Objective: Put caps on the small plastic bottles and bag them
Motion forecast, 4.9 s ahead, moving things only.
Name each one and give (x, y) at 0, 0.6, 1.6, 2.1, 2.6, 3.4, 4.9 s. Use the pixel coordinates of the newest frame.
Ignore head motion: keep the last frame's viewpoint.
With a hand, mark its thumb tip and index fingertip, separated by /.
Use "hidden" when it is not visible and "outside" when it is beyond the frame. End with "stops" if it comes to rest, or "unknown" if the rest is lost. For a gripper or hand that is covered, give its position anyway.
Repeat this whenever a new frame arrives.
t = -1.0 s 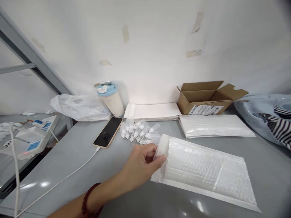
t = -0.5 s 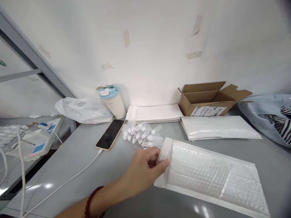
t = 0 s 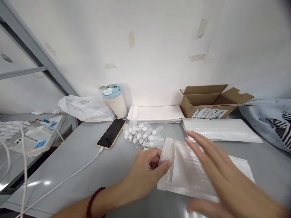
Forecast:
white bubble mailer: (200, 171) (203, 155) (207, 168) (208, 158) (210, 158) (212, 164) (217, 168)
small translucent plastic bottle with white cap: hidden (143, 135) (164, 153) hidden hidden hidden hidden
left hand: (171, 161)/(161, 169) (147, 138)/(148, 138) (167, 159)/(170, 163) (148, 134)/(149, 136) (146, 138)/(145, 144) (177, 150)/(172, 159) (173, 142)/(172, 148)
right hand: (190, 196)/(186, 161) (196, 159)/(189, 137) (189, 172)/(179, 146) (194, 158)/(188, 136) (194, 158)/(188, 135) (191, 165)/(183, 141) (193, 158)/(185, 137)

